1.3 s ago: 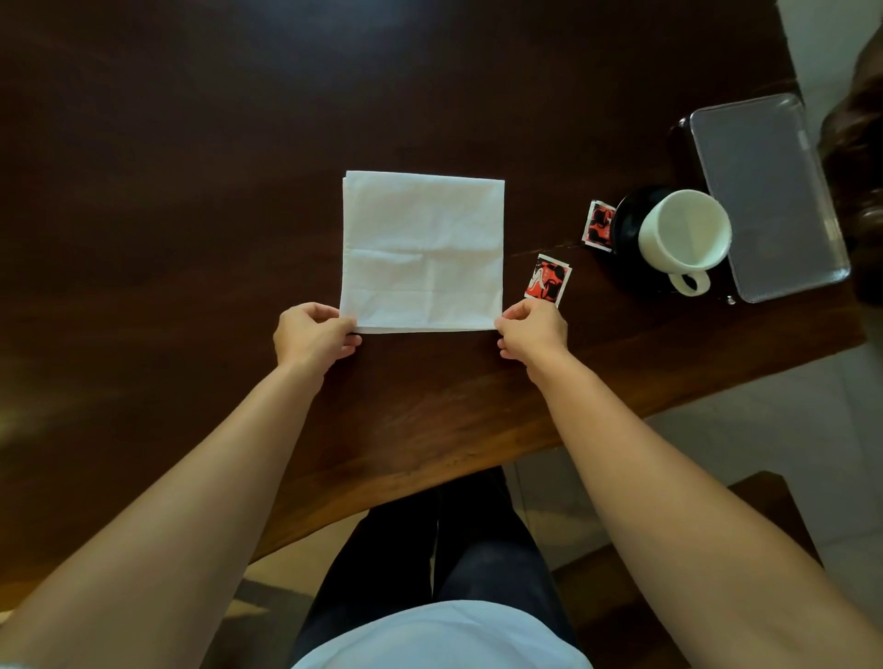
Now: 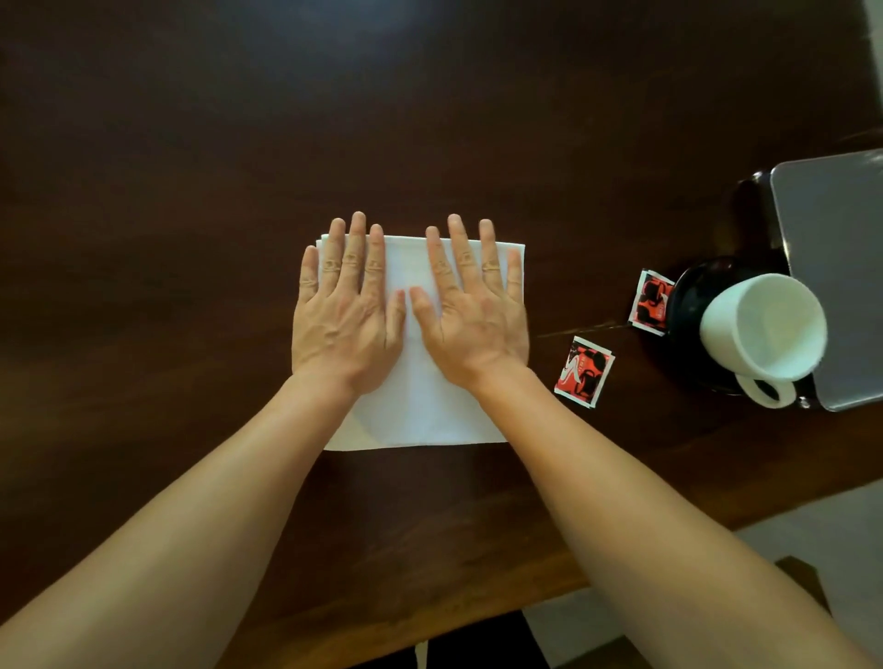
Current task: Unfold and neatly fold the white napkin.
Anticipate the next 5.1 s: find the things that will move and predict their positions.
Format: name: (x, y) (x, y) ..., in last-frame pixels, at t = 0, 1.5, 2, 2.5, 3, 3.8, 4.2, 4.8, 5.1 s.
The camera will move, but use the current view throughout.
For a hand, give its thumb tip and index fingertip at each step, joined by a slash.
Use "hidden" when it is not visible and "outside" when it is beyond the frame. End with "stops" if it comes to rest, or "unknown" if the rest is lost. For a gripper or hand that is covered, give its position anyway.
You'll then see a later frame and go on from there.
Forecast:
white napkin: (418, 342) (420, 335) (398, 328) (408, 329) (393, 323) (397, 339) (368, 309) (360, 321) (358, 320)
left hand: (396, 288)/(366, 228) (338, 241)/(337, 229) (293, 339)/(302, 338) (361, 331)/(358, 301) (358, 313)/(340, 255) (353, 339)/(316, 279) (337, 354)/(263, 319) (331, 400)/(279, 349) (330, 409)/(277, 359)
right hand: (417, 289)/(437, 230) (498, 240)/(490, 239) (509, 328)/(495, 318) (473, 329)/(458, 290) (366, 327)/(391, 258) (433, 314)/(452, 248) (320, 352)/(319, 291) (395, 248)/(407, 179) (389, 248)/(409, 193)

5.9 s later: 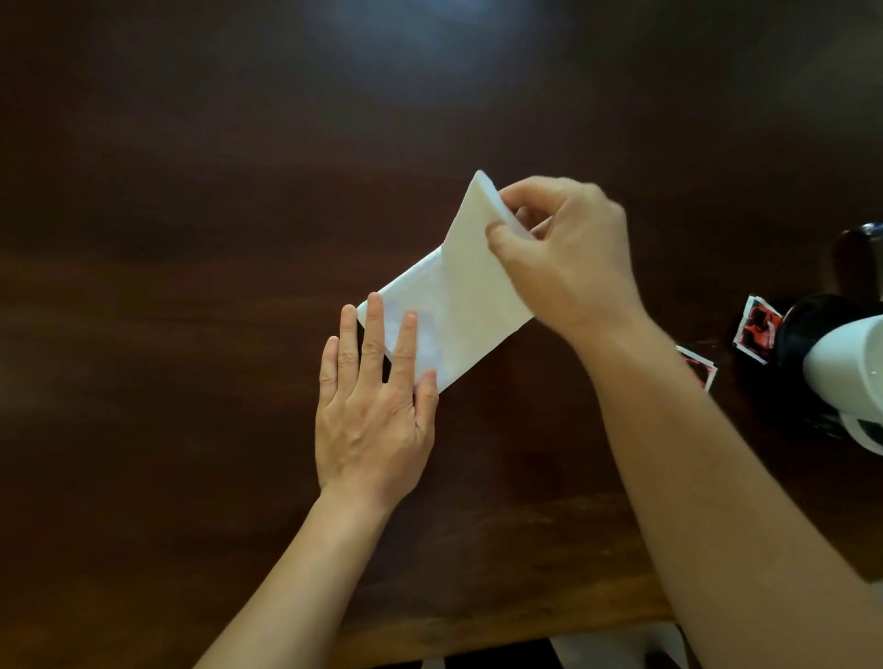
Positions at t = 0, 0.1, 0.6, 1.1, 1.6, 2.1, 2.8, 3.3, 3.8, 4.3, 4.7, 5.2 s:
white napkin: (458, 292) (445, 302) (431, 308) (430, 314) (442, 326) (433, 321) (445, 326) (442, 381) (452, 330) (460, 332) (459, 345) (482, 381)
left hand: (425, 370)/(399, 311) (419, 367)/(375, 311) (377, 369)/(349, 322) (383, 363)/(357, 327) (407, 270)/(436, 236) (431, 266)/(449, 229) (406, 328)/(399, 265) (444, 312)/(424, 249) (423, 318)/(411, 258) (427, 344)/(372, 292) (426, 354)/(383, 327) (489, 380)/(459, 367)
right hand: (492, 215)/(491, 205) (468, 251)/(465, 231) (388, 333)/(391, 301) (386, 339)/(384, 306) (526, 297)/(524, 250) (404, 339)/(479, 293) (465, 341)/(464, 265) (438, 276)/(443, 229) (436, 333)/(479, 259) (495, 332)/(521, 309) (482, 354)/(511, 347) (501, 402)/(524, 395)

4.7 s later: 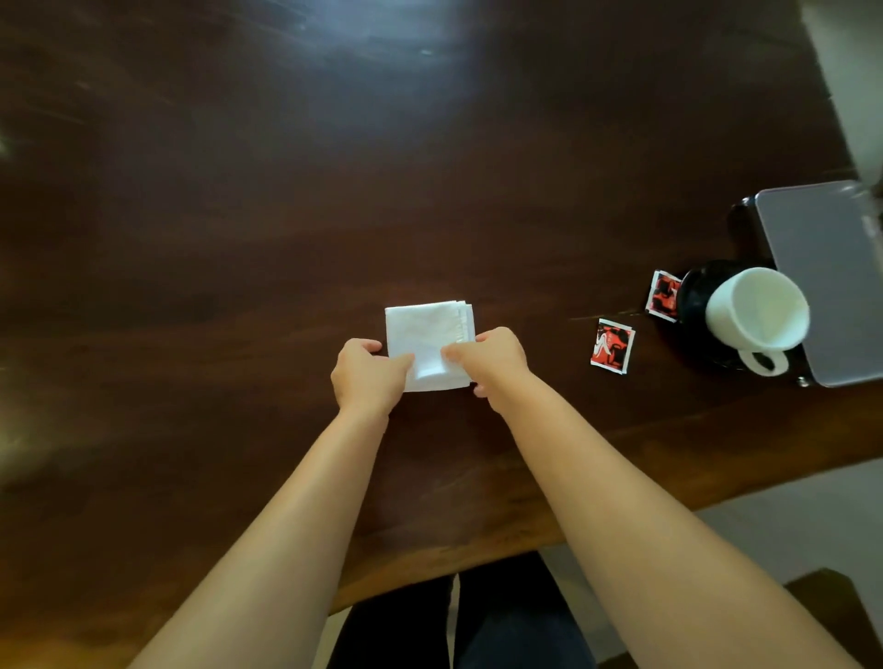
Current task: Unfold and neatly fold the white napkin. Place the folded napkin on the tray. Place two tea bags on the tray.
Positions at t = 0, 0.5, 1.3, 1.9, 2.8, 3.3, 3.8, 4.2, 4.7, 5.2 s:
white napkin: (430, 345) (450, 368) (690, 340) outside outside (847, 233) (821, 222) stops
left hand: (406, 355)/(374, 341) (453, 365)/(433, 360) (726, 389)/(699, 325) outside outside (844, 257)/(846, 254) (810, 241)/(793, 239) (809, 243)/(791, 244) (810, 247)/(811, 245) (873, 239)/(841, 234)
right hand: (447, 349)/(472, 341) (465, 381)/(486, 375) (722, 367)/(708, 343) outside outside (882, 248)/(863, 248) (856, 237)/(850, 237) (859, 235)/(845, 233) (853, 243)/(851, 240) outside

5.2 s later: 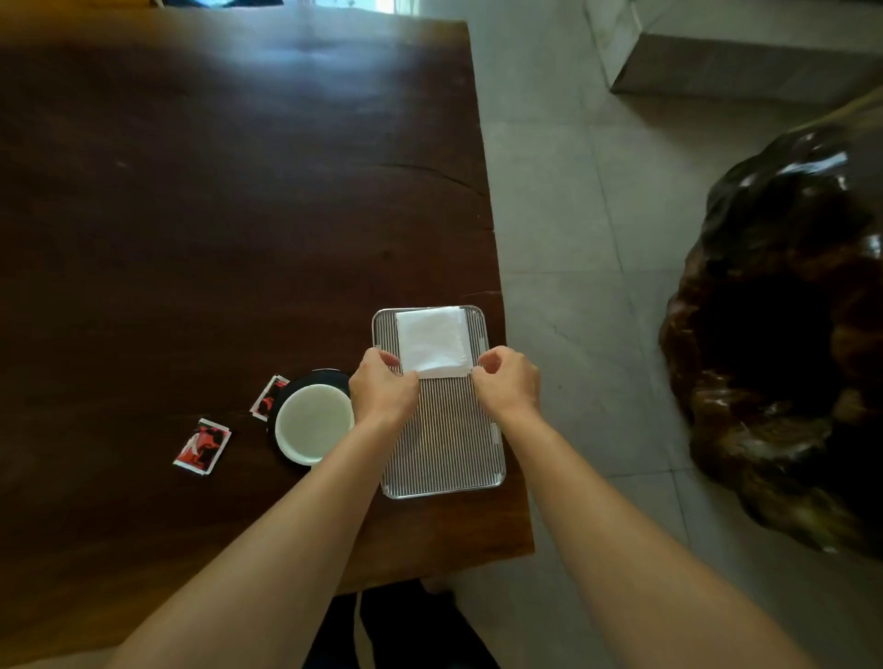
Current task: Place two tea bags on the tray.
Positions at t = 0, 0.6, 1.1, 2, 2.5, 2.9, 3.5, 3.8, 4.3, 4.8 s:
red and black tea bag: (201, 447) (201, 447) (201, 447) (207, 439) (207, 439) (192, 420) (194, 416) (248, 435) (296, 447) (362, 496)
red and black tea bag: (270, 399) (270, 399) (270, 399) (263, 405) (262, 407) (229, 371) (214, 399) (275, 415) (375, 430) (387, 484)
left hand: (410, 367)/(394, 360) (258, 383)/(255, 376) (169, 435)/(166, 425) (215, 448)/(183, 429) (212, 447)/(194, 438) (201, 426)/(187, 417) (207, 407)/(233, 389) (260, 427)/(277, 411) (308, 443)/(319, 437) (378, 502)/(396, 485)
right hand: (482, 366)/(481, 363) (354, 370)/(347, 368) (262, 390)/(260, 392) (266, 390)/(249, 380) (271, 385)/(260, 374) (229, 363)/(234, 357) (216, 428)/(217, 412) (266, 412)/(269, 411) (383, 418)/(378, 413) (383, 486)/(392, 479)

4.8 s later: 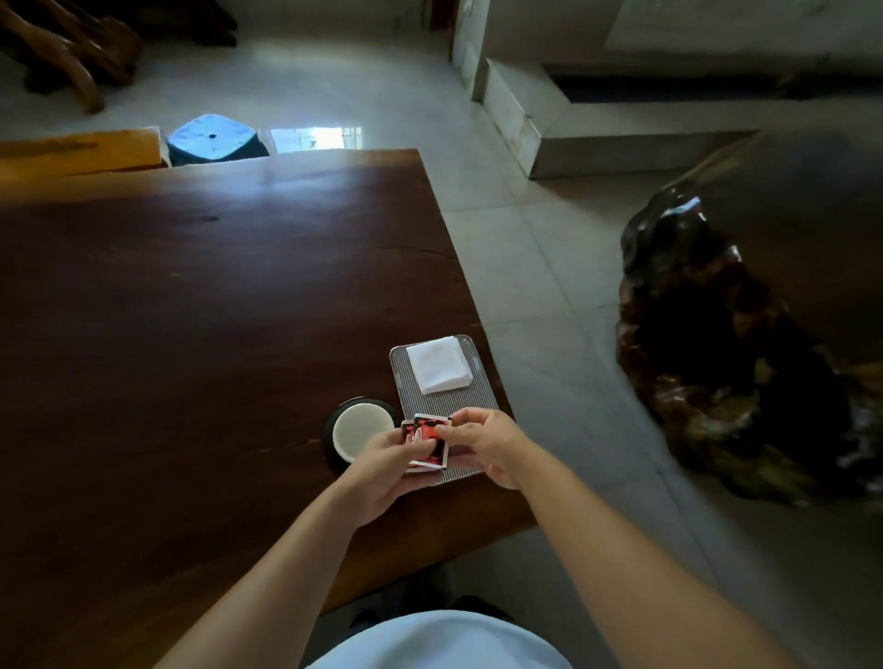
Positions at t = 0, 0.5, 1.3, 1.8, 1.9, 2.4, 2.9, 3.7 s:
red and black tea bag: (422, 446) (458, 444) (456, 429) (445, 428) stops
red and black tea bag: (437, 436) (473, 445) (496, 425) (485, 416) stops
left hand: (435, 445)/(443, 437) (472, 454)/(473, 443) (445, 433)/(450, 436) (437, 429)/(438, 434) (435, 432)/(435, 437) (435, 433)/(430, 441) (452, 443)/(441, 417) (450, 445)/(439, 421)
right hand: (436, 432)/(440, 433) (471, 443)/(469, 442) (500, 419)/(497, 421) (485, 410)/(487, 412) (484, 410)/(489, 413) (488, 413)/(497, 410) (487, 429)/(479, 415) (491, 431)/(479, 414)

